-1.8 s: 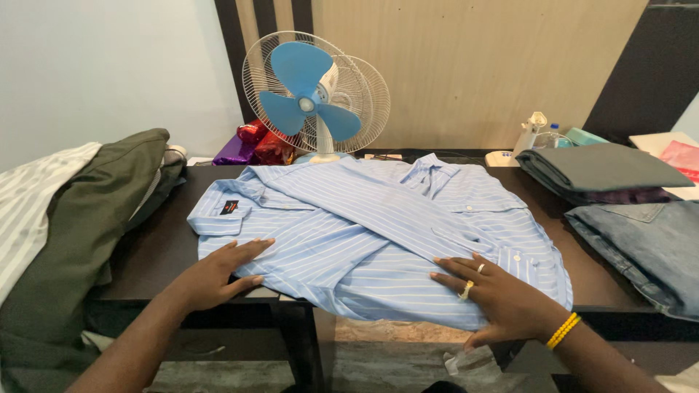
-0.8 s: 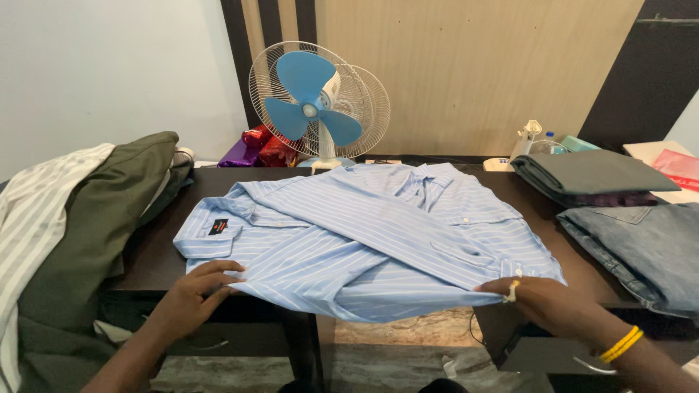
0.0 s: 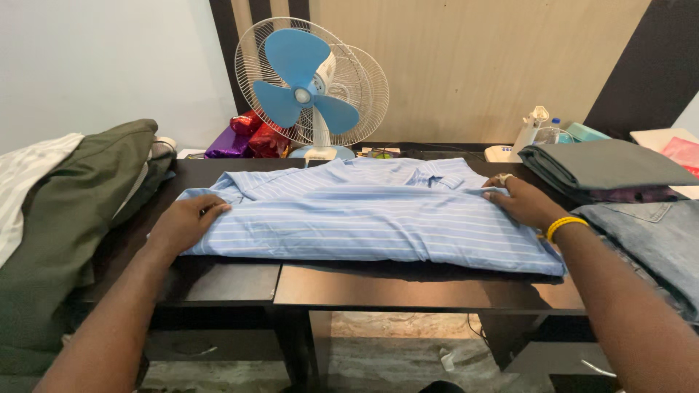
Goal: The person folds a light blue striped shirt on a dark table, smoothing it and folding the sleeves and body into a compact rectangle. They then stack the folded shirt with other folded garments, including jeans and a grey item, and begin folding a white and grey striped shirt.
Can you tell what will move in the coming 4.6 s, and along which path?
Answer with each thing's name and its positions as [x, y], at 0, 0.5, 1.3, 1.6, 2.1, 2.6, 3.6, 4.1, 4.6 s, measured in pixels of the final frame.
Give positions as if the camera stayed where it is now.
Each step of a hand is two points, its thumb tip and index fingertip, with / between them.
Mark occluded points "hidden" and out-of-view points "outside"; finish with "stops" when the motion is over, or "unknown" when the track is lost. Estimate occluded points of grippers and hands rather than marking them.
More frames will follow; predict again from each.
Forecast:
light blue striped shirt: [366, 216] [341, 216] [350, 215] [352, 219] [354, 213] [375, 208] [407, 257] [385, 260] [347, 261]
left hand: [227, 213]/[224, 211] [229, 216]/[222, 215] [261, 241]/[252, 213] [214, 243]/[206, 215] [284, 218]/[282, 203] [342, 242]/[327, 214] [382, 237]/[386, 207] [381, 244]/[366, 219] [342, 248]/[356, 220]
right hand: [486, 199]/[484, 193] [465, 204]/[470, 191] [380, 237]/[385, 209] [441, 241]/[442, 217] [394, 246]/[391, 222] [406, 252]/[413, 219] [339, 297]/[354, 263] [387, 213]/[374, 191] [367, 247]/[393, 229]

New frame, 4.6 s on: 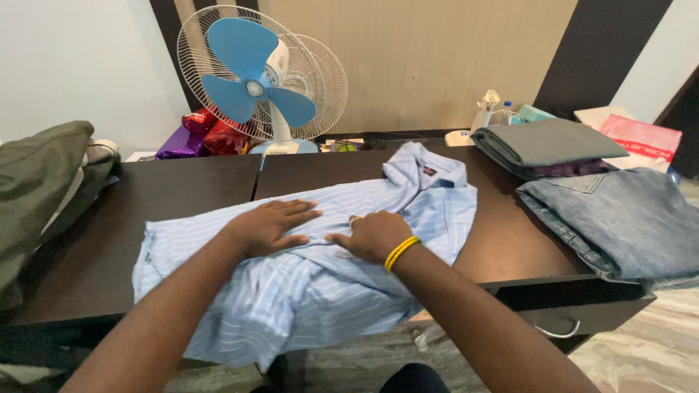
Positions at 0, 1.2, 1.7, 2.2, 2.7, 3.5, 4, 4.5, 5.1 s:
light blue striped shirt: [311, 253] [315, 237] [315, 236] [321, 222] [323, 225] [329, 219] [320, 204] [336, 203] [325, 207]
left hand: [306, 241]/[319, 212] [258, 209]/[248, 188] [271, 217]/[257, 198] [247, 181]/[241, 173] [216, 324]/[231, 257] [173, 235]/[171, 232] [189, 183]/[186, 180] [206, 194]/[205, 192] [304, 214]/[306, 191]
right hand: [330, 238]/[357, 218] [434, 194]/[436, 186] [388, 204]/[390, 186] [384, 193]/[391, 176] [373, 291]/[361, 266] [386, 223]/[382, 212] [402, 195]/[387, 196] [404, 202]/[398, 200] [305, 225]/[312, 197]

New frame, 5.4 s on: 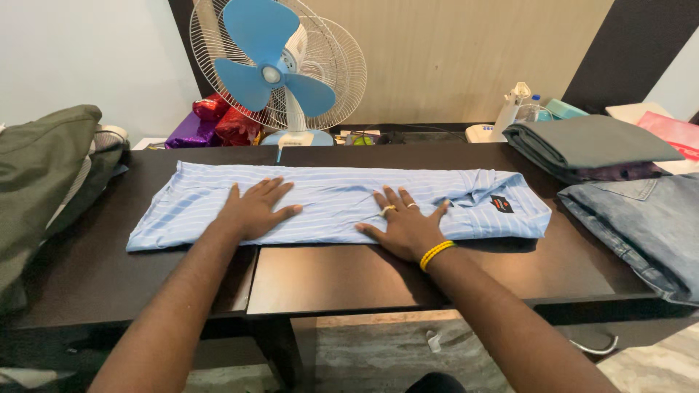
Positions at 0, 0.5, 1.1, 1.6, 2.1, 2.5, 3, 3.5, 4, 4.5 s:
light blue striped shirt: [341, 205] [338, 205] [321, 206] [326, 211] [323, 207] [343, 204] [342, 249] [348, 249] [356, 243] [357, 236]
left hand: [298, 210]/[290, 184] [224, 205]/[214, 184] [201, 228]/[185, 207] [197, 232]/[188, 208] [315, 219]/[300, 189] [313, 220]/[316, 194] [360, 210]/[330, 188] [366, 279]/[377, 236] [300, 254]/[309, 215] [316, 243]/[296, 207]
right hand: [359, 228]/[376, 194] [396, 228]/[403, 198] [391, 207]/[388, 183] [392, 223]/[395, 194] [379, 227]/[388, 196] [355, 236]/[385, 201] [314, 278]/[333, 274] [369, 223]/[358, 208] [352, 231]/[367, 225] [385, 218]/[392, 189]

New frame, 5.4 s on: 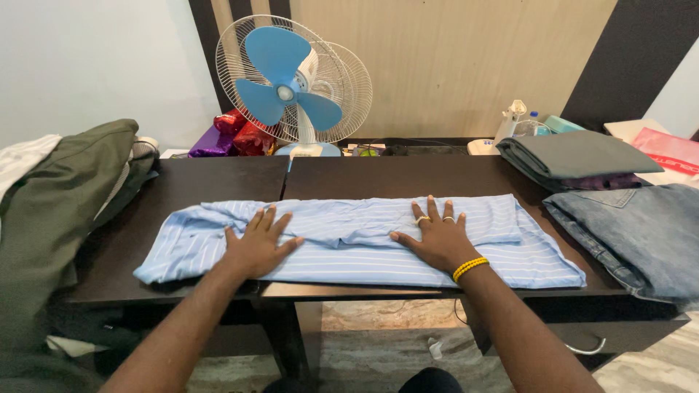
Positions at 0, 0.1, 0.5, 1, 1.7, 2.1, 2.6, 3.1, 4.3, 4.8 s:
light blue striped shirt: [355, 242] [356, 239] [350, 233] [357, 234] [345, 224] [350, 216] [351, 218] [346, 223] [344, 224] [336, 224]
left hand: [299, 241]/[287, 214] [291, 233]/[284, 209] [283, 223]/[281, 193] [304, 227]/[318, 215] [327, 227]/[342, 214] [323, 223]/[342, 207] [338, 214]/[340, 213] [369, 207]/[362, 192] [433, 266]/[428, 206] [444, 224]/[441, 215]
right hand: [393, 240]/[414, 204] [392, 241]/[408, 207] [425, 242]/[414, 215] [457, 234]/[445, 220] [449, 228]/[441, 221] [453, 210]/[444, 207] [485, 228]/[467, 217] [378, 220]/[384, 190] [469, 228]/[505, 231] [471, 238]/[507, 242]

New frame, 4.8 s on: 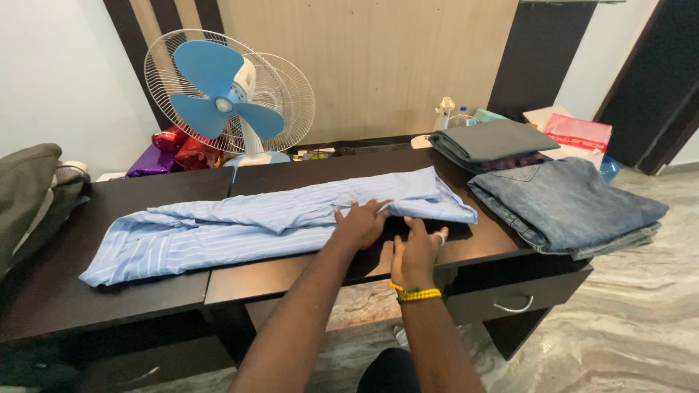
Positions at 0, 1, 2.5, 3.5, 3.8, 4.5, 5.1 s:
light blue striped shirt: [284, 226] [236, 210] [200, 238] [254, 227] [251, 224] [255, 228] [256, 229]
left hand: [387, 213]/[385, 205] [131, 214]/[190, 184] [103, 256]/[111, 227] [150, 239]/[159, 221] [219, 208]/[232, 187] [216, 214]/[192, 208] [232, 214]/[211, 199]
right hand: [409, 223]/[444, 223] [221, 236]/[221, 184] [259, 228]/[280, 197] [326, 209]/[331, 190] [268, 211]/[259, 197] [299, 209]/[325, 188] [266, 219]/[280, 193]

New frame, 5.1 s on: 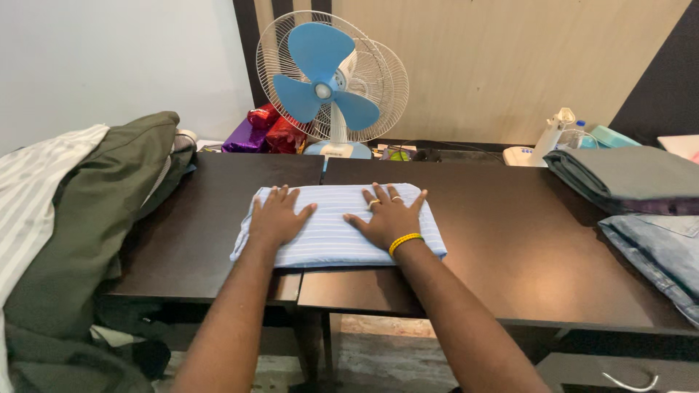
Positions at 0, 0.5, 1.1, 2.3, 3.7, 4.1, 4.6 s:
light blue striped shirt: [336, 226] [338, 226] [361, 233] [366, 245] [348, 207] [343, 208] [357, 211]
left hand: [315, 207]/[297, 187] [286, 203]/[263, 189] [305, 222]/[308, 203] [317, 237]/[334, 211] [314, 197]/[312, 198] [302, 195]/[307, 204] [320, 208]/[324, 194]
right hand: [350, 219]/[366, 193] [378, 217]/[400, 192] [406, 230]/[430, 240] [414, 228]/[389, 212] [386, 212]/[377, 206] [382, 209]/[375, 200] [395, 212]/[394, 201]

